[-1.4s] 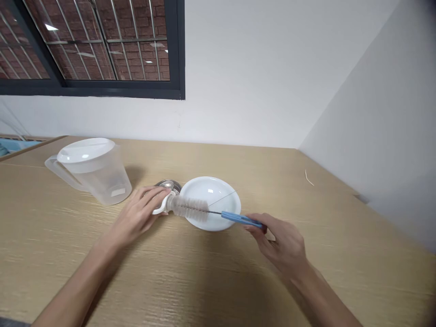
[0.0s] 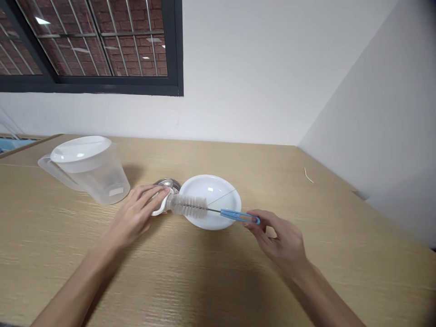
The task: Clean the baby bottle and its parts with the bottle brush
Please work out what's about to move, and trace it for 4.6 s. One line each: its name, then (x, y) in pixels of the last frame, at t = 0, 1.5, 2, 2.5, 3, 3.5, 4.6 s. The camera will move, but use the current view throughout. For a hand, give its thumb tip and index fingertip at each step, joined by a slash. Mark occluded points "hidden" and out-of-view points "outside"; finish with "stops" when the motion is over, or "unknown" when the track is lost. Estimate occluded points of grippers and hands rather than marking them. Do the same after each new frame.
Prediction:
right hand: (249, 221)/(248, 215) (247, 221)/(246, 218) (249, 222)/(246, 229) (251, 221)/(249, 225) (245, 223)/(245, 216) (246, 223)/(243, 214) (247, 224)/(246, 228)

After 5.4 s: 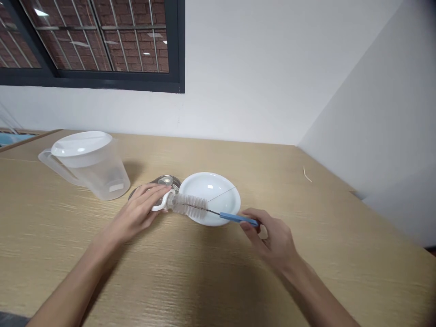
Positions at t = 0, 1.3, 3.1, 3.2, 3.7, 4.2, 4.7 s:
bottle brush with blue handle: (215, 213) (225, 213) (221, 213) stops
left hand: (161, 206)/(173, 189) (167, 214)/(177, 194) (166, 210)/(176, 191) stops
right hand: (244, 222)/(243, 216) (260, 221)/(259, 217) (278, 210)/(276, 210) (279, 210)/(276, 213) (274, 208)/(282, 231) (285, 211)/(278, 223) (278, 207)/(301, 239)

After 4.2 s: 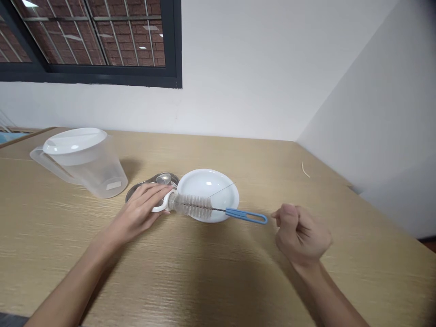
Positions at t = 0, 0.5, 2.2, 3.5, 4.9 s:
right hand: (284, 206)/(277, 219) (277, 203)/(299, 234) (277, 203)/(272, 201) (246, 214)/(248, 202) (247, 211)/(247, 204)

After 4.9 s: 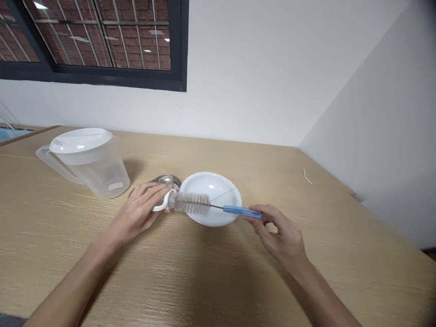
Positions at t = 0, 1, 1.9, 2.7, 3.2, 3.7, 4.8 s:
clear baby bottle with white handles: (167, 200) (167, 198) (169, 202) (169, 207) (169, 208) stops
bottle brush with blue handle: (218, 207) (217, 208) (219, 211) (225, 215) (226, 217) (225, 219) (226, 224)
left hand: (162, 205)/(173, 189) (162, 204)/(172, 185) (163, 206)/(176, 189) (174, 222)/(179, 195) (171, 218)/(178, 196) stops
right hand: (250, 217)/(251, 209) (247, 221)/(248, 211) (247, 222)/(247, 210) (258, 224)/(264, 219) (260, 224)/(268, 219) (260, 228)/(267, 223) (266, 234)/(268, 227)

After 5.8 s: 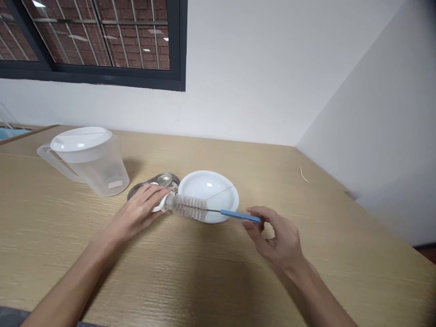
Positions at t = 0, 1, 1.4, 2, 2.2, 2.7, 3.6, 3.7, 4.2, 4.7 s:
right hand: (246, 220)/(247, 213) (259, 222)/(255, 225) (254, 215)/(254, 209) (253, 218)/(252, 221) (251, 220)/(251, 224) (252, 215)/(252, 210) (253, 222)/(252, 221) (245, 221)/(251, 210) (253, 219)/(254, 228) (247, 220)/(247, 215)

